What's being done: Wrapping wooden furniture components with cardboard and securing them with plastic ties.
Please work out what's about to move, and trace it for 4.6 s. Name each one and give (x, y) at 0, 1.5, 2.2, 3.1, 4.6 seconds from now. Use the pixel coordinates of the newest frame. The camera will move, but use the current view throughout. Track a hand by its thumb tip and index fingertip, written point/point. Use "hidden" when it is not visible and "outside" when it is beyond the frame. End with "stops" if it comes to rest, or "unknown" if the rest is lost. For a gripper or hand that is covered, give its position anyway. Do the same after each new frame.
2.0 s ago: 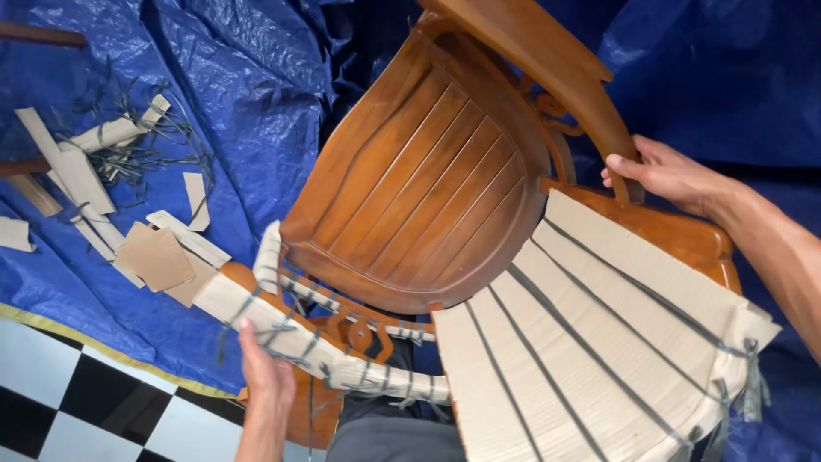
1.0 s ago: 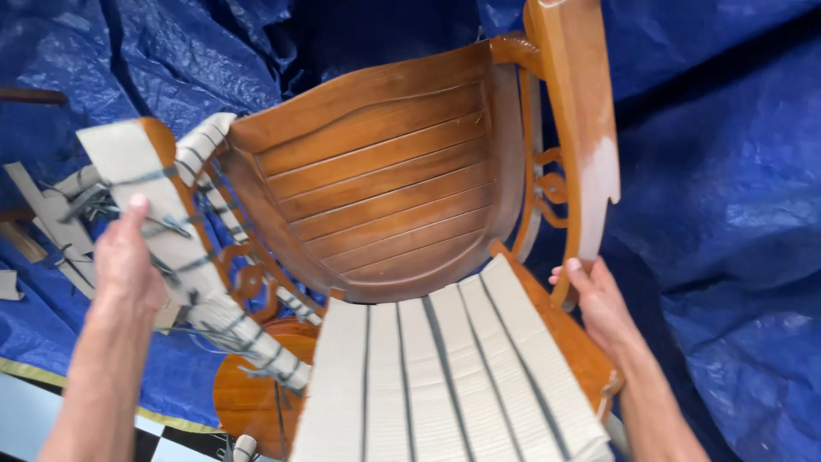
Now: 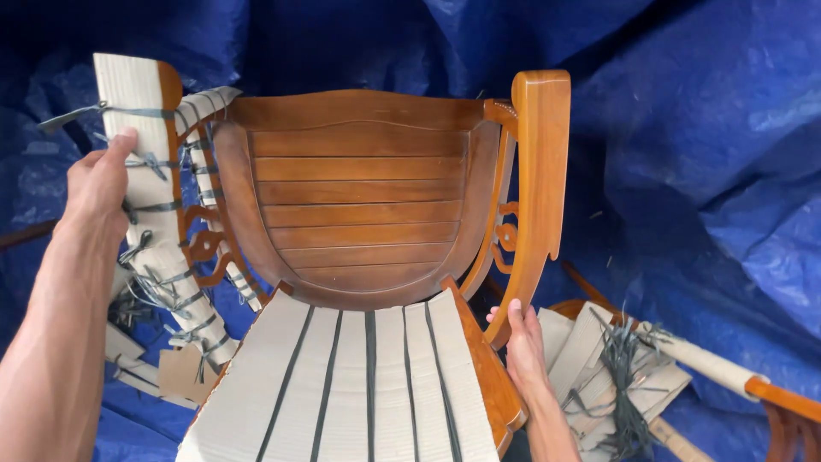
wooden armchair: (359, 250) (372, 242) (391, 261) (393, 260) (378, 287)
left hand: (130, 129)/(131, 145) (188, 166)/(130, 159) (239, 237)/(207, 229) (242, 220)/(203, 209) (250, 416)/(245, 399)
right hand: (517, 300)/(504, 299) (536, 264)/(536, 263) (591, 225)/(568, 225) (567, 227)/(552, 232) (590, 156)/(569, 166)

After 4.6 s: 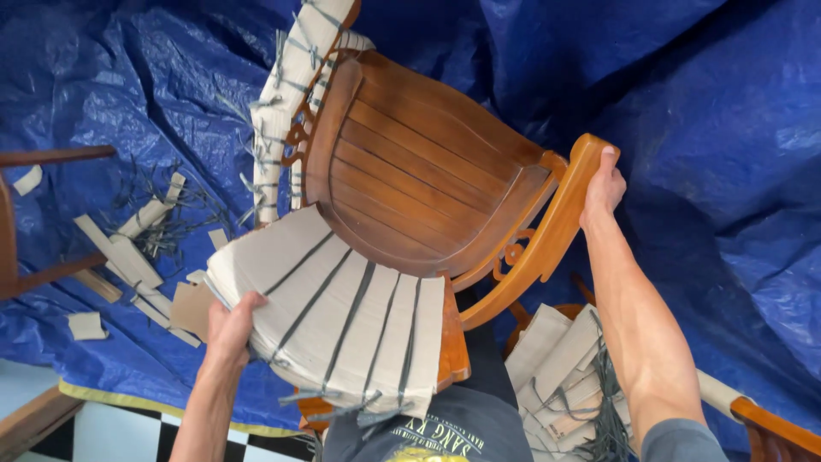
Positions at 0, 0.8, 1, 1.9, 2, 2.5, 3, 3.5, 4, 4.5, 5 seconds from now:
wooden armchair: (398, 218) (399, 195) (400, 198) (401, 191) (405, 187) (412, 184) (420, 187) (417, 187) (418, 195) (402, 207) (399, 226)
left hand: (260, 298)/(257, 289) (252, 282)/(242, 272) (249, 274)/(243, 267) (245, 256)/(240, 244) (249, 252)/(244, 240) (264, 244)/(256, 240) (269, 248)/(254, 244) (269, 245)/(255, 248) (250, 191)/(208, 180) (293, 148)/(282, 145) (288, 149)/(273, 135)
right hand: (612, 148)/(592, 160) (614, 151)/(587, 159) (611, 150)/(585, 158) (541, 265)/(537, 262) (519, 273)/(514, 269) (598, 207)/(575, 202) (589, 177)/(583, 189) (588, 174)/(581, 189) (597, 191)/(592, 203) (563, 230)/(547, 227) (549, 298)/(532, 287)

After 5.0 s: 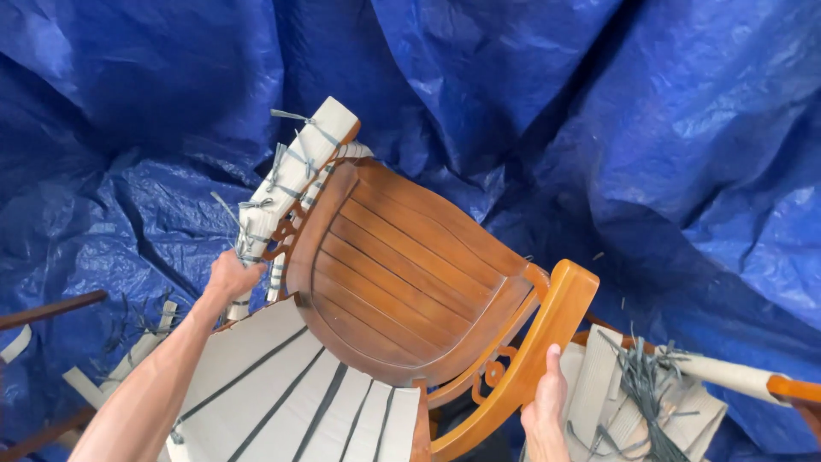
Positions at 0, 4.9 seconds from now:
wooden armchair: (382, 314) (365, 179)
left hand: (264, 267)/(250, 259) (298, 370)/(299, 370)

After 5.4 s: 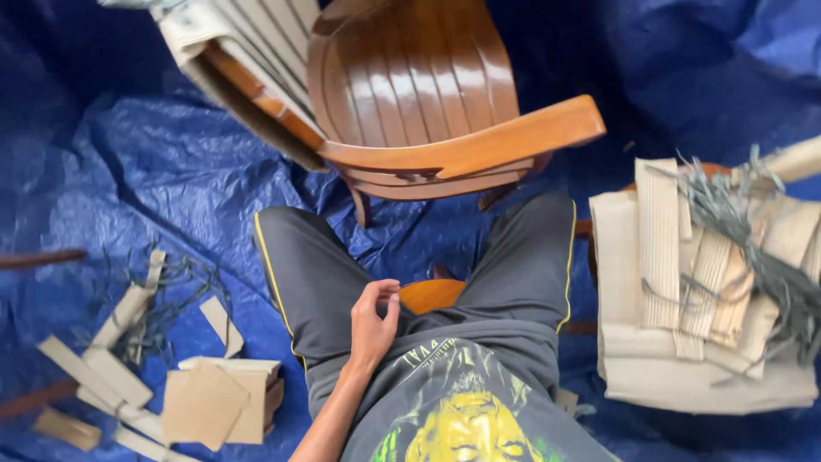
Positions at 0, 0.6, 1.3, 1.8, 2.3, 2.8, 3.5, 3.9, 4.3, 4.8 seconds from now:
wide corrugated cardboard piece: (734, 289) (734, 289) (734, 289) (721, 302) (737, 303) (778, 342) (805, 284) (577, 249) (538, 190) (505, 153)
left hand: (393, 294)/(394, 284) (405, 303)/(407, 292) (397, 306)/(399, 297) (400, 298)/(399, 289) (455, 290)/(456, 282) (475, 286)/(476, 279) (558, 299)/(562, 299) (529, 274)/(527, 259) (505, 202)/(504, 180) (484, 194)/(484, 133)

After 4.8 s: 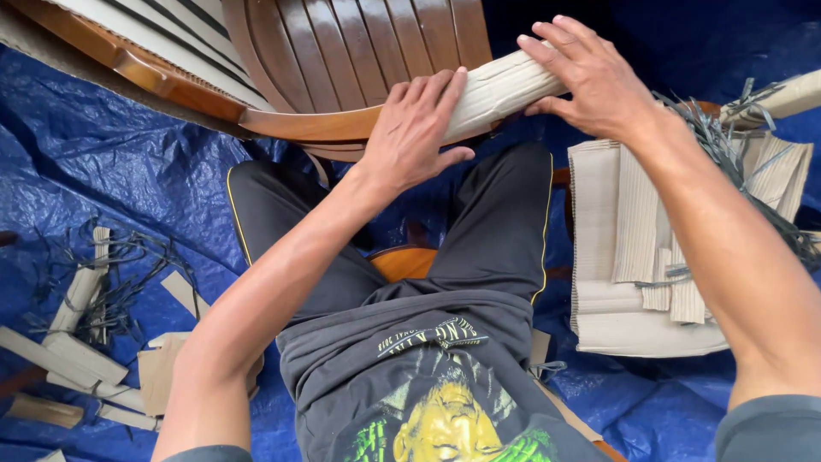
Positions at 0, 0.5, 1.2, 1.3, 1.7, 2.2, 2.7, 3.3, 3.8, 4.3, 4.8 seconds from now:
wide corrugated cardboard piece: (481, 96) (494, 105) (488, 118) (495, 117) (490, 126) (494, 127) (497, 122) (473, 109) (475, 100) (471, 101) (484, 125)
bundle of gray plastic ties: (718, 148) (718, 148) (718, 148) (718, 148) (718, 148) (718, 148) (718, 148) (718, 148) (773, 205) outside outside
left hand: (464, 146)/(457, 65) (458, 152)/(467, 72) (468, 162)/(476, 84) (473, 158)/(480, 86) (492, 159)/(484, 107) (493, 160)/(487, 108) (489, 159)/(480, 106) (495, 131)/(500, 61) (490, 119)/(498, 48) (487, 125)/(493, 43) (545, 148)/(562, 89)
right hand: (532, 112)/(523, 39) (534, 109)/(523, 60) (528, 113)/(534, 65) (524, 145)/(528, 69) (523, 135)/(525, 88) (525, 148)/(525, 102) (559, 128)/(583, 106) (559, 97)/(579, 87) (738, 197)/(766, 185) (771, 213)/(790, 209) (792, 285)/(819, 288)

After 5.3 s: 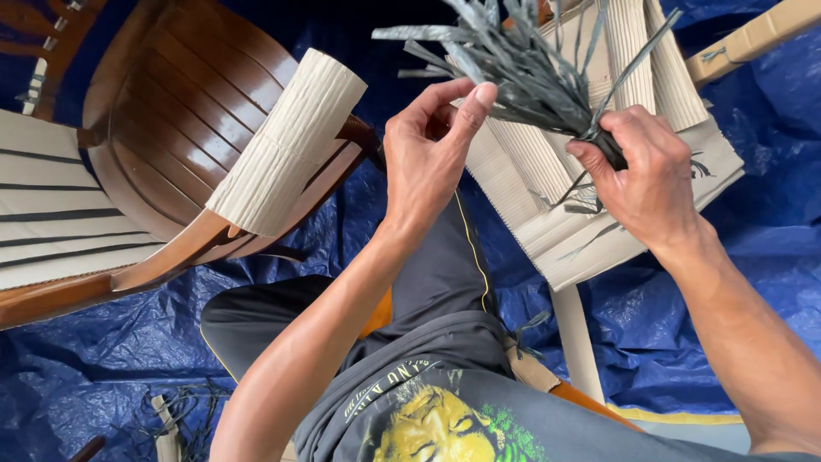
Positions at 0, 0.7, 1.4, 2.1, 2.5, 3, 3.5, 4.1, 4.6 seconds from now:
bundle of gray plastic ties: (593, 126) (611, 106) (632, 98) stops
single gray plastic tie: hidden (427, 79) (333, 137) (250, 215) (226, 245) (275, 195) (366, 208) (325, 212) (311, 219)
left hand: (488, 93)/(483, 89) (351, 68)/(371, 74) (248, 118)/(268, 135) (241, 219)/(248, 196) (204, 245)/(209, 220) (132, 201)/(146, 180) (293, 180)/(245, 150) (291, 187)/(250, 160) (293, 184)/(255, 154)
right hand: (569, 145)/(603, 134) (603, 119)/(625, 111) (382, 163)/(368, 114) (265, 217)/(263, 230) (247, 245)/(243, 245) (280, 189)/(273, 198) (362, 190)/(357, 186) (297, 170)/(291, 171) (285, 161)/(278, 168)

